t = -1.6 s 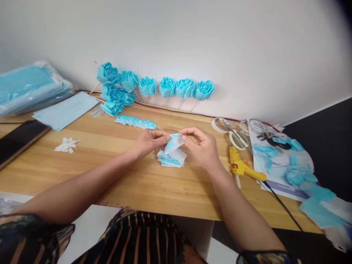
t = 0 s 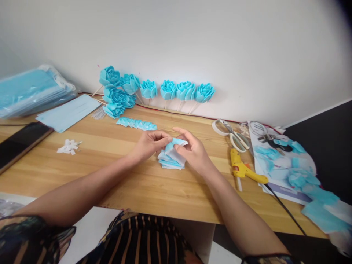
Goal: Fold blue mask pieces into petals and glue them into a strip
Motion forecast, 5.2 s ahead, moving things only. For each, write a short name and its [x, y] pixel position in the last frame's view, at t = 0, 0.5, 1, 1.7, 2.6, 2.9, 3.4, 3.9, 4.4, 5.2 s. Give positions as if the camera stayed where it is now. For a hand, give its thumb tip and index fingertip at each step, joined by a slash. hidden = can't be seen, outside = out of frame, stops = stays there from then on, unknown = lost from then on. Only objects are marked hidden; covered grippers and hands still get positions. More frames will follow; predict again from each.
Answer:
blue and white mask piece: [177, 144] [173, 142] [175, 142] [177, 142] [175, 139] [176, 140] [177, 138] [177, 138] [174, 137] [170, 132]
left hand: [174, 139]/[169, 145] [173, 137]/[166, 144] [173, 137]/[167, 144] [175, 136]/[168, 144] [174, 136]/[167, 142] [174, 135]/[167, 144] [175, 137]/[168, 140] [173, 133]/[169, 139] [175, 140]/[167, 140] [169, 132]/[163, 138]
right hand: [174, 146]/[172, 129] [180, 136]/[177, 128] [176, 141]/[173, 129] [175, 143]/[175, 125] [178, 139]/[176, 125] [175, 142]/[175, 126] [177, 141]/[178, 123] [178, 140]/[178, 123] [177, 141]/[178, 121] [186, 133]/[182, 122]

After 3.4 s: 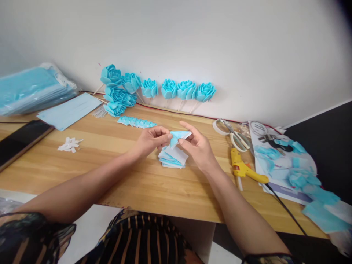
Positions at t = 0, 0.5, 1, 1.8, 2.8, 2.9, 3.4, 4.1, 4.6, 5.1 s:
blue and white mask piece: [178, 137] [178, 137] [175, 136] [171, 131] [170, 128] [168, 128] [168, 126] [167, 127] [171, 130] [171, 130]
yellow hot glue gun: [240, 166] [240, 166] [240, 166] [240, 166] [240, 166] [240, 166] [241, 165] [218, 140] [205, 145] [204, 145]
left hand: [176, 136]/[169, 139] [174, 131]/[170, 137] [176, 138]/[168, 139] [170, 131]/[164, 137] [169, 128]/[163, 134] [167, 127]/[161, 133] [167, 127]/[161, 133] [168, 125]/[161, 132] [172, 130]/[164, 136] [172, 130]/[164, 136]
right hand: [178, 140]/[179, 122] [178, 139]/[179, 122] [178, 140]/[179, 120] [187, 131]/[183, 121] [185, 136]/[185, 120] [191, 133]/[190, 118] [251, 173]/[239, 151] [215, 141]/[202, 129] [199, 148]/[192, 135] [195, 149]/[191, 133]

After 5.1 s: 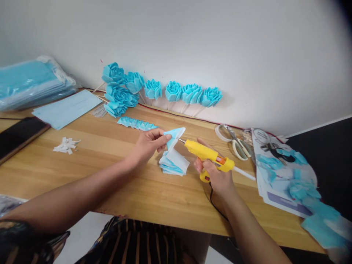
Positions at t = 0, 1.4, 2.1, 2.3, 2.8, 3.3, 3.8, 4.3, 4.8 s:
blue and white mask piece: [174, 137] [173, 135] [174, 137] [174, 136] [174, 135] [172, 134] [174, 134] [177, 137] [181, 143]
yellow hot glue gun: [208, 155] hidden hidden hidden [204, 162] [207, 153] [247, 182] [249, 186] [249, 186]
left hand: [175, 137]/[166, 142] [172, 133]/[166, 140] [174, 136]/[168, 142] [175, 136]/[167, 142] [173, 135]/[169, 141] [171, 134]/[165, 140] [173, 135]/[165, 141] [175, 139]/[171, 143] [175, 139]/[176, 140]

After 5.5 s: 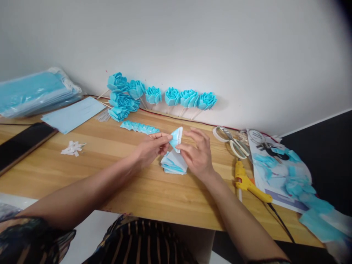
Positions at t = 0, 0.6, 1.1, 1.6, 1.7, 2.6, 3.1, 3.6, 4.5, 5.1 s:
blue and white mask piece: [176, 139] [177, 139] [176, 139] [177, 138] [178, 139] [179, 140] [181, 140] [182, 140] [183, 142] [179, 143]
left hand: [176, 137]/[169, 143] [177, 140]/[172, 145] [176, 139]/[171, 144] [177, 140]/[172, 145] [177, 141]/[171, 145] [179, 144]/[172, 147] [180, 144]/[177, 143] [181, 147]/[174, 150] [179, 148]/[177, 146] [181, 146]/[173, 150]
right hand: [183, 146]/[176, 147] [180, 149]/[181, 144] [183, 149]/[177, 147] [180, 149]/[178, 149] [179, 149]/[182, 140] [180, 148]/[188, 126] [182, 147]/[190, 125] [182, 147]/[191, 125] [182, 149]/[187, 126] [181, 151]/[183, 128]

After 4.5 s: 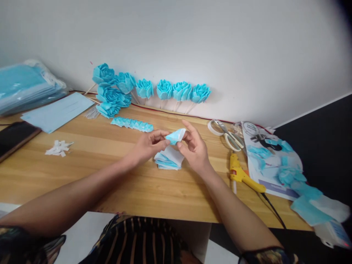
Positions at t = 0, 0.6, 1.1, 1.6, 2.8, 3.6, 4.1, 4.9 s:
blue and white mask piece: [176, 136] [172, 138] [173, 144] stops
left hand: [172, 142]/[170, 141] [173, 141]/[167, 145] [174, 145]/[166, 150] [175, 147]/[167, 151] [175, 147]/[165, 155] stops
right hand: [176, 143]/[181, 120] [174, 145]/[176, 122] [179, 140]/[178, 124] [179, 139]/[177, 126] [179, 140]/[177, 129] [179, 143]/[174, 133] [176, 142]/[179, 122] [177, 141]/[180, 121]

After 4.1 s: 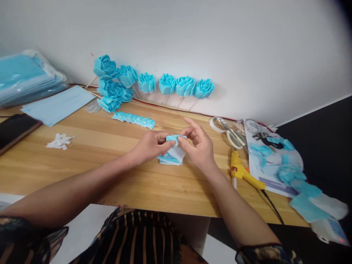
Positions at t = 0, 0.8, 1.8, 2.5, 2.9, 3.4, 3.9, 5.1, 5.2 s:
left hand: [175, 143]/[166, 150] [175, 141]/[166, 148] [177, 138]/[166, 148] [176, 138]/[166, 147] [175, 139]/[166, 147] [176, 141]/[166, 148] [175, 141]/[166, 149] [175, 133]/[165, 147] [174, 131]/[165, 145]
right hand: [179, 137]/[181, 118] [179, 137]/[183, 116] [185, 142]/[185, 121] [185, 142]/[183, 122] [182, 136]/[183, 116] [179, 138]/[177, 122] [178, 140]/[177, 121] stops

